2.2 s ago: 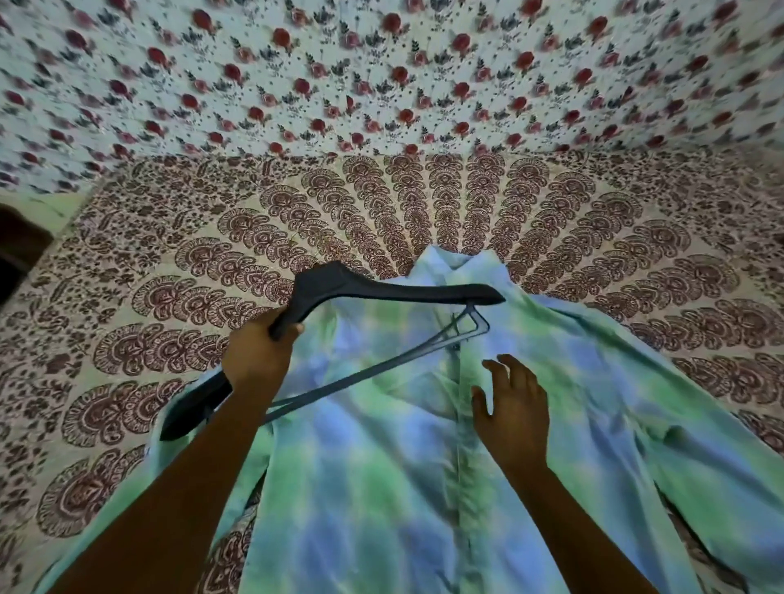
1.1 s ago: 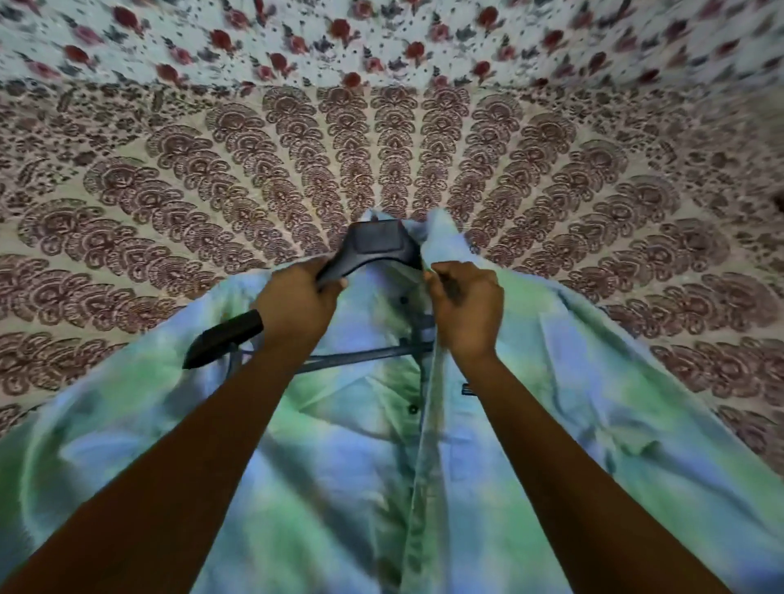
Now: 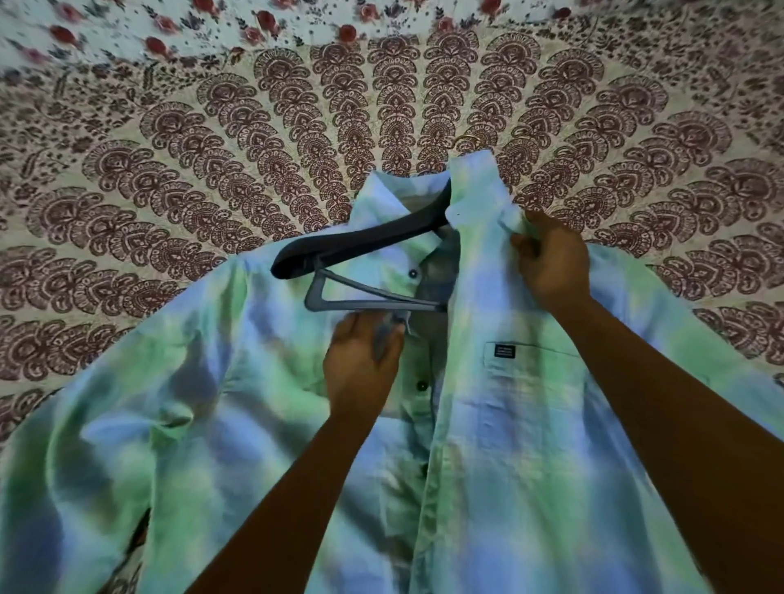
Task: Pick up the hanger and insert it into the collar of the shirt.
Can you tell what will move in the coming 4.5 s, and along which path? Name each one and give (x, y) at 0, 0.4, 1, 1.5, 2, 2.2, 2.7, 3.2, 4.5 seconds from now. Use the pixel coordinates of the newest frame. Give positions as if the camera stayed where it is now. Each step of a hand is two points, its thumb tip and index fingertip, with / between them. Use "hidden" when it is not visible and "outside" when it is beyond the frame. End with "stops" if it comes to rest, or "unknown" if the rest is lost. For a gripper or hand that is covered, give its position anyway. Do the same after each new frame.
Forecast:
black plastic hanger: (423, 251) (425, 253) (420, 275) (421, 276) (418, 258) (405, 255) hidden hidden hidden
green and blue plaid shirt: (431, 484) (425, 487) (416, 526) (415, 540) (407, 543) (400, 544) (400, 542) (390, 565) (406, 503)
right hand: (526, 235)/(526, 216) (528, 238)/(527, 216) (527, 246)/(524, 220) (527, 246)/(526, 220) (525, 237)/(525, 213) (516, 233)/(517, 210) (484, 242)/(486, 221) (384, 283)/(407, 307) (408, 525)/(402, 546)

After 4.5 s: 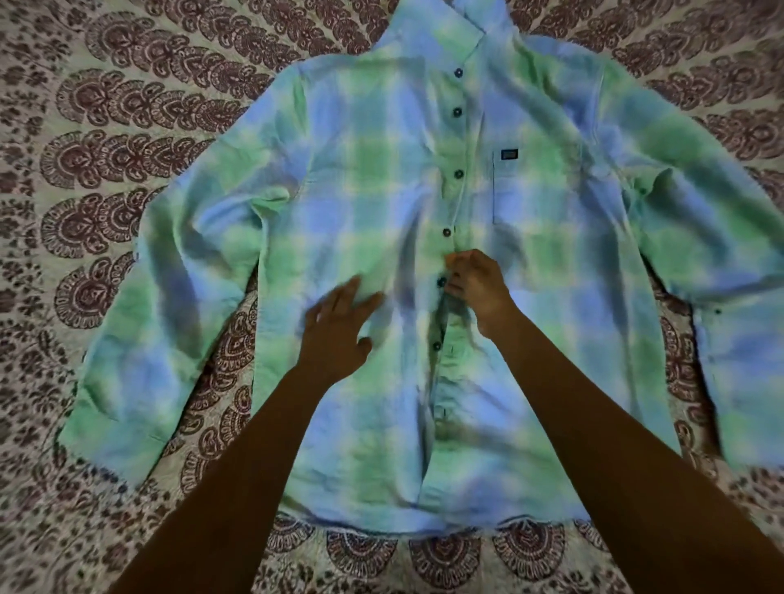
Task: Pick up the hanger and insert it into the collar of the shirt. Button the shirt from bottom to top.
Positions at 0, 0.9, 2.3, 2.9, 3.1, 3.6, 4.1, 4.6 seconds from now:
green and blue plaid shirt: (447, 257) (462, 291) (454, 308) stops
left hand: (366, 342)/(375, 295) (419, 504)/(416, 452) (368, 512)/(366, 512) (420, 451)/(432, 437) (428, 450)/(430, 442) (431, 437)/(435, 436) (430, 439)/(433, 434) (448, 439)/(442, 440)
right hand: (451, 260)/(449, 264) (442, 417)/(463, 390) (466, 531)/(452, 514) (426, 454)/(462, 425) (465, 450)/(466, 428) (460, 515)/(464, 471) (425, 473)/(457, 439) (464, 459)/(461, 435)

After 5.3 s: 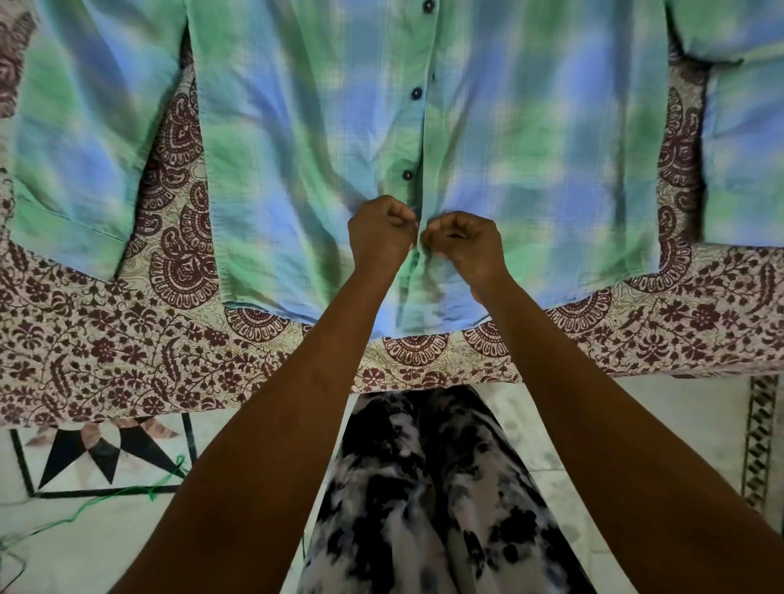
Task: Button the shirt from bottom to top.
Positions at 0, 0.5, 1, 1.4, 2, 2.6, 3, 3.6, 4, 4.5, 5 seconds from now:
left hand: (406, 229)/(415, 220) (422, 226)/(415, 219) (423, 231)/(420, 223) (408, 220)/(402, 212) (393, 168)/(410, 162) (409, 145)/(413, 143) (419, 146)/(426, 143) (415, 146)/(423, 143) (414, 165)/(424, 149) (427, 141)/(426, 145) (414, 161)/(417, 157)
right hand: (426, 241)/(427, 234) (426, 237)/(430, 226) (436, 235)/(434, 229) (438, 228)/(430, 230) (409, 181)/(426, 158) (435, 148)/(439, 146) (438, 164)/(434, 157) (438, 167)/(432, 157) (434, 167)/(428, 160) (434, 157)/(436, 161) (435, 157)/(428, 161)

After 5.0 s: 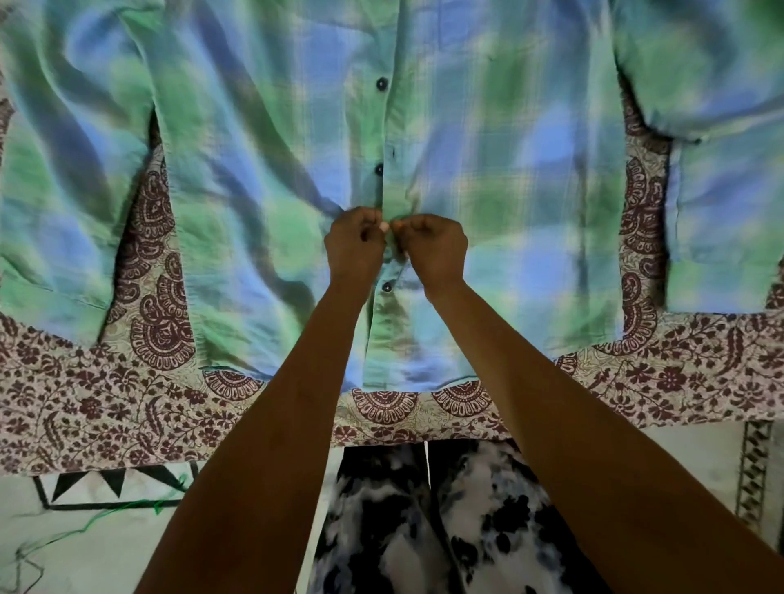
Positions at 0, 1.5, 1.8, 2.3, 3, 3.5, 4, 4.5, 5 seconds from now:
green and blue plaid shirt: (387, 137) (392, 119) (393, 118) (393, 121) (389, 123) (390, 119) (392, 119) (390, 111) (396, 116)
left hand: (379, 230)/(383, 225) (385, 140)/(388, 136) (382, 148)/(391, 140) (384, 145)/(391, 143) (391, 159)/(390, 149) (392, 153)/(383, 143) (386, 154)/(386, 145) (362, 141)/(367, 137) (344, 75)/(367, 60)
right hand: (399, 227)/(392, 231) (414, 165)/(404, 156) (411, 165)/(403, 150) (404, 164)/(390, 156) (403, 175)/(397, 164) (394, 176)/(397, 161) (402, 156)/(397, 157) (417, 147)/(407, 139) (395, 66)/(408, 59)

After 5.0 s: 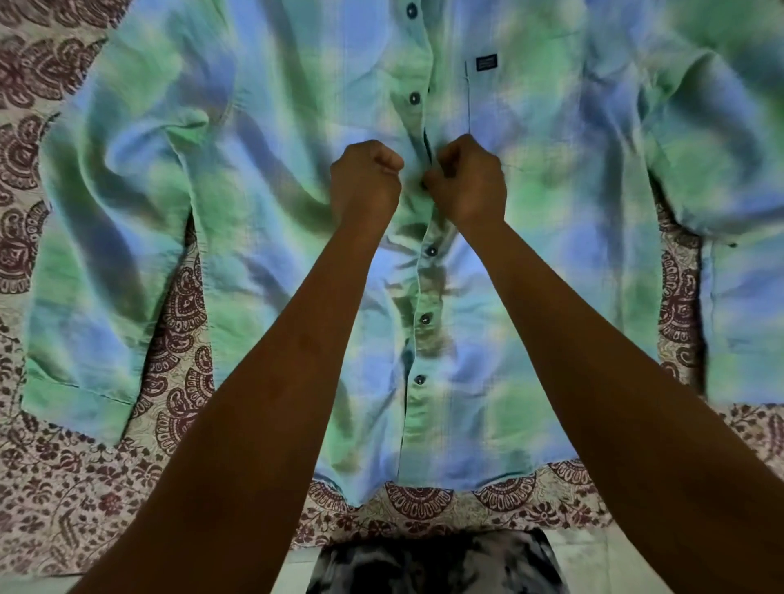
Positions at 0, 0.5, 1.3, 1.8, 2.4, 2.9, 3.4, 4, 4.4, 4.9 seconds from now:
left hand: (379, 178)/(402, 165) (421, 178)/(419, 179) (419, 171)/(430, 168) (406, 182)/(420, 169) (419, 169)/(417, 162) (414, 169)/(415, 162) (380, 133)/(395, 119) (400, 104)/(415, 93) (414, 92)/(423, 92) (428, 89)/(437, 87)
right hand: (429, 172)/(441, 163) (446, 185)/(446, 171) (439, 186)/(435, 179) (427, 183)/(432, 178) (427, 176)/(432, 173) (429, 183)/(426, 183) (448, 130)/(441, 134) (451, 99)/(450, 93) (447, 112)/(444, 96) (449, 109)/(442, 96)

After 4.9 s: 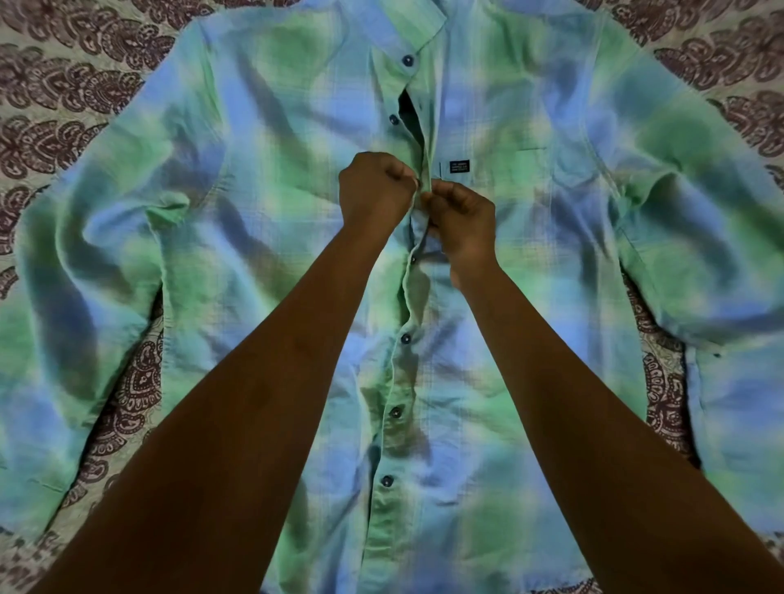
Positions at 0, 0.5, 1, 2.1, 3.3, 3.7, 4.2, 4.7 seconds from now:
left hand: (407, 185)/(416, 184) (400, 187)/(409, 187) (409, 180)/(404, 186) (384, 167)/(389, 174) (407, 123)/(411, 118) (411, 110)/(400, 113) (379, 98)/(389, 99) (401, 110)/(402, 118)
right hand: (428, 203)/(420, 192) (415, 202)/(417, 192) (415, 202)/(411, 194) (403, 183)/(403, 186) (419, 134)/(432, 132) (420, 127)/(424, 137) (418, 107)/(418, 109) (416, 123)/(415, 117)

